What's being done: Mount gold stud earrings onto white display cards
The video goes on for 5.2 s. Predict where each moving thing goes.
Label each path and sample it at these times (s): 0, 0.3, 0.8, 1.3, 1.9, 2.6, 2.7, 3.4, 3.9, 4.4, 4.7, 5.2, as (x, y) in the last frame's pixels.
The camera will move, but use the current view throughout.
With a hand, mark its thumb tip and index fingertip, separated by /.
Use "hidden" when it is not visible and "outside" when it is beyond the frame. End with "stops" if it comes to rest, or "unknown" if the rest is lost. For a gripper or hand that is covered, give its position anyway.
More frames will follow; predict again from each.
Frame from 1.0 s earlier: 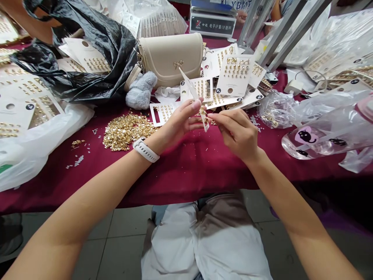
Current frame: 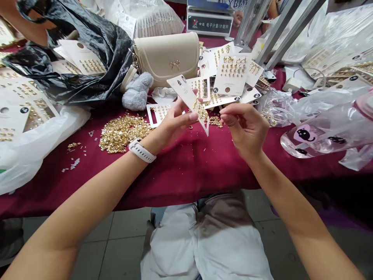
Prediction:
white display card with gold earrings: (190, 101) (196, 105) (191, 100) (192, 102) (191, 102) (183, 96) (183, 95) (201, 82) (214, 85) (214, 85) (215, 83) (227, 137)
left hand: (200, 114)/(202, 94) (206, 117)/(206, 97) (203, 117)/(199, 89) (206, 122)/(197, 88) (207, 119)/(195, 90) (198, 108)/(184, 82) (198, 107)/(183, 81) (208, 119)/(189, 90) (204, 117)/(200, 112) (202, 114)/(198, 111) (200, 111)/(199, 109) (208, 142)/(207, 139)
right hand: (221, 115)/(220, 114) (215, 118)/(208, 114) (216, 117)/(215, 110) (215, 118)/(213, 119) (210, 120)/(209, 121) (215, 122)/(204, 99) (213, 123)/(200, 103) (203, 119)/(205, 107) (202, 122)/(206, 110) (202, 120)/(205, 112) (220, 104)/(212, 105) (278, 87)/(267, 95)

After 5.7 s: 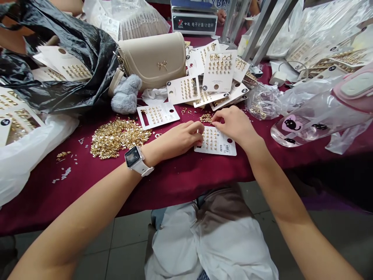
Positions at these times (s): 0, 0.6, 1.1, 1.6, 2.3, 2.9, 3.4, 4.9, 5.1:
right hand: (215, 122)/(211, 124) (213, 122)/(210, 125) (212, 122)/(208, 125) (212, 121)/(208, 124) (211, 122)/(207, 124) (211, 122)/(209, 125) (215, 118)/(217, 114) (205, 145)/(205, 145) (206, 144)/(206, 144)

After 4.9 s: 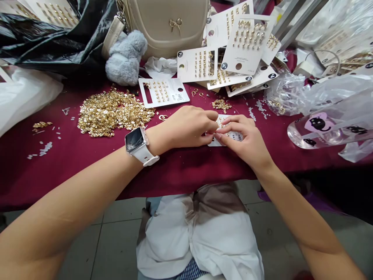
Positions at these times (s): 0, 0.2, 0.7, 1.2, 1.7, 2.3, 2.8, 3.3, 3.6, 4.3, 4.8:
right hand: (216, 135)/(216, 135) (217, 134)/(217, 134) (219, 135)/(217, 136) (221, 133)/(216, 136) (221, 129)/(218, 137) (219, 131)/(218, 136) (220, 130)/(217, 135) (219, 129)/(221, 137) (219, 129)/(221, 138) (219, 130)/(221, 141) (219, 131)/(218, 140)

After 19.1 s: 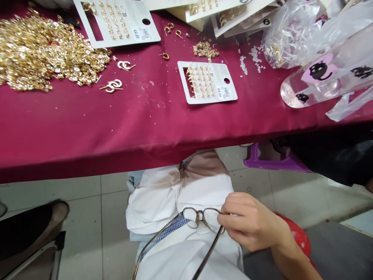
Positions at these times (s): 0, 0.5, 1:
dark-framed eyeglasses: (199, 217) (200, 218) (216, 201)
right hand: (227, 219)/(220, 226) (229, 219)/(223, 228) (255, 212)/(254, 215)

